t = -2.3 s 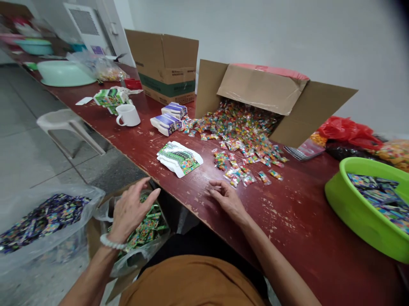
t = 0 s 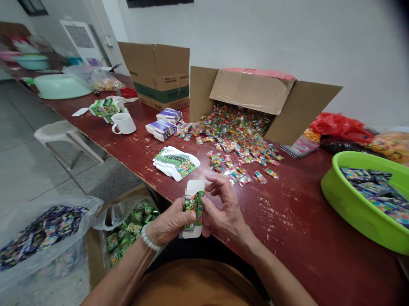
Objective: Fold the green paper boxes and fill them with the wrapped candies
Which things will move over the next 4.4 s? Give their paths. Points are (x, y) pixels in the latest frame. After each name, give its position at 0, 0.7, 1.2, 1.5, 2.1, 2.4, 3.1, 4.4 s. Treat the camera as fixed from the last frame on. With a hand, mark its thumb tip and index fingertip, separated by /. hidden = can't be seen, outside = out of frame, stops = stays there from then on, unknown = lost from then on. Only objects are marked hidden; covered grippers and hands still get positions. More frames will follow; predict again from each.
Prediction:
green paper box: (193, 210) (188, 222) (194, 203) (196, 202) (199, 214) (198, 216) (195, 211) (179, 196)
left hand: (200, 217)/(208, 223) (200, 212)/(201, 226) (206, 206)/(205, 204) (199, 203)/(186, 186) (200, 204)/(194, 196) (200, 203)/(192, 192) (189, 190)/(206, 199) (184, 198)/(176, 193)
right hand: (204, 201)/(203, 182) (201, 211)/(203, 212) (202, 194)/(200, 197) (203, 193)/(206, 180) (203, 193)/(206, 194) (202, 195)/(203, 197) (199, 192)/(200, 193) (226, 170)/(226, 172)

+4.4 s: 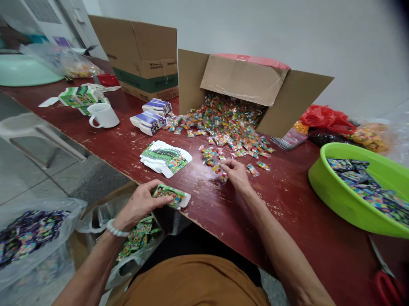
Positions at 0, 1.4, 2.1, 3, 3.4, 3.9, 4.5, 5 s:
green paper box: (170, 196) (186, 213) (186, 212) hidden hidden hidden hidden hidden
green paper box: hidden hidden hidden (175, 163) (175, 163) (175, 163) (188, 214) (192, 199)
left hand: (176, 197)/(167, 191) (187, 191)/(194, 197) (185, 188)/(197, 186) (120, 191)/(110, 179) (179, 170)/(173, 161) (178, 169)/(174, 167) (195, 224)/(205, 223) (204, 205)/(204, 196)
right hand: (219, 165)/(220, 167) (193, 196)/(193, 194) (192, 197)/(192, 199) (190, 205)/(192, 184) (195, 201)/(191, 193) (197, 192)/(198, 182) (193, 200)/(192, 177) (199, 195)/(196, 191)

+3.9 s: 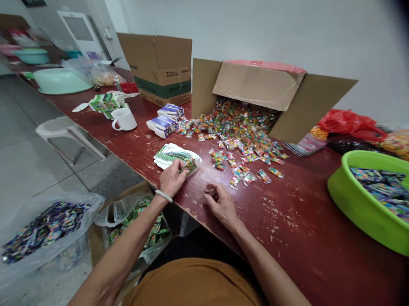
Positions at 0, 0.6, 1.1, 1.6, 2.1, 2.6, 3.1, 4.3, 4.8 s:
green paper box: (186, 165) (198, 215) (202, 201) (207, 209) (198, 216) (198, 216) (200, 213) (200, 198) (208, 211)
colorful wrapped candy: (235, 181) (235, 181) (235, 181) (235, 181) (235, 181) (235, 181) (235, 181) (217, 190) hidden
left hand: (189, 171)/(184, 169) (205, 225)/(214, 226) (214, 208)/(214, 199) (204, 201)/(202, 194) (201, 199)/(196, 192) (196, 189)/(212, 194) (198, 189)/(211, 191) (196, 198)/(189, 190) (212, 218)/(217, 196)
right hand: (207, 194)/(207, 185) (203, 201)/(202, 179) (209, 197)/(206, 193) (212, 194)/(211, 193) (207, 200)/(206, 200) (204, 199)/(200, 199) (204, 198)/(201, 201) (220, 184)/(224, 179) (214, 190)/(213, 190)

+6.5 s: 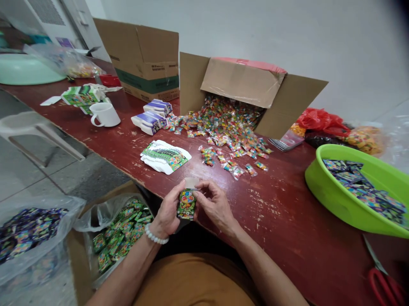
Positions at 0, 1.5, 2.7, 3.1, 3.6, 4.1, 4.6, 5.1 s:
green paper box: (175, 159) (175, 159) (175, 159) (175, 159) (179, 168) (186, 219) (190, 218) (191, 213)
left hand: (188, 182)/(200, 183) (188, 183)/(197, 185) (174, 165)/(169, 160) (173, 166)/(171, 161) (177, 171)/(172, 170) (191, 226)/(205, 227) (195, 229)/(209, 229) (195, 221)/(209, 220)
right hand: (195, 193)/(197, 190) (182, 220)/(186, 188) (185, 207)/(183, 198) (185, 207)/(183, 198) (195, 189)/(200, 178) (192, 200)/(189, 185) (197, 210)/(195, 182) (196, 207)/(199, 178)

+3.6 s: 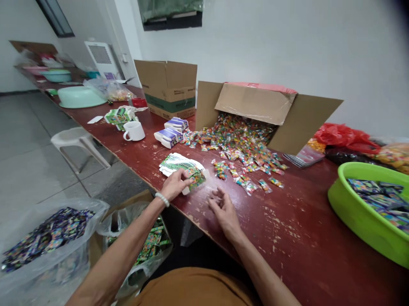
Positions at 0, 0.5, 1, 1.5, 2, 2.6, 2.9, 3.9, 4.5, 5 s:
green paper box: (194, 178) (202, 227) (205, 225) (206, 220) (201, 223) (204, 215) (204, 217) (204, 213) (212, 216) (209, 219)
left hand: (192, 181)/(187, 181) (206, 234)/(219, 238) (210, 236)/(222, 240) (210, 228)/(222, 231) (205, 220)/(211, 238) (206, 211)/(211, 227) (210, 215)/(208, 234) (217, 216)/(215, 215) (212, 211)/(208, 198) (207, 206)/(206, 202)
right hand: (209, 201)/(213, 189) (206, 210)/(204, 195) (211, 219)/(209, 193) (210, 217)/(213, 189) (208, 222)/(204, 217) (208, 217)/(203, 202) (211, 218)/(205, 206) (211, 202)/(208, 206) (216, 202)/(215, 202) (214, 202)/(217, 201)

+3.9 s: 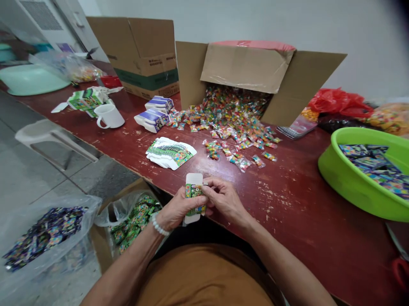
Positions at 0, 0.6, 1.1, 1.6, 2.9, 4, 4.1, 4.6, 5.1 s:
green paper box: (195, 199) (202, 200) (200, 204) (201, 207) (199, 195) (208, 209) (206, 205) (202, 204) (199, 204)
colorful wrapped candy: (243, 165) (243, 165) (243, 165) (243, 165) (243, 165) (212, 184) (212, 184) hidden hidden
left hand: (209, 199)/(208, 198) (203, 195)/(199, 182) (198, 191)/(197, 187) (200, 191)/(197, 177) (202, 181)/(202, 177) (212, 214)/(215, 196) (213, 210)/(219, 193) (204, 185)/(212, 195) (196, 177)/(211, 179)
right hand: (202, 186)/(200, 190) (208, 185)/(206, 185) (205, 186)/(209, 184) (203, 186)/(205, 186) (222, 172)/(220, 169) (215, 178)/(217, 180) (215, 179)/(216, 183) (206, 190)/(204, 183) (205, 189)/(206, 192)

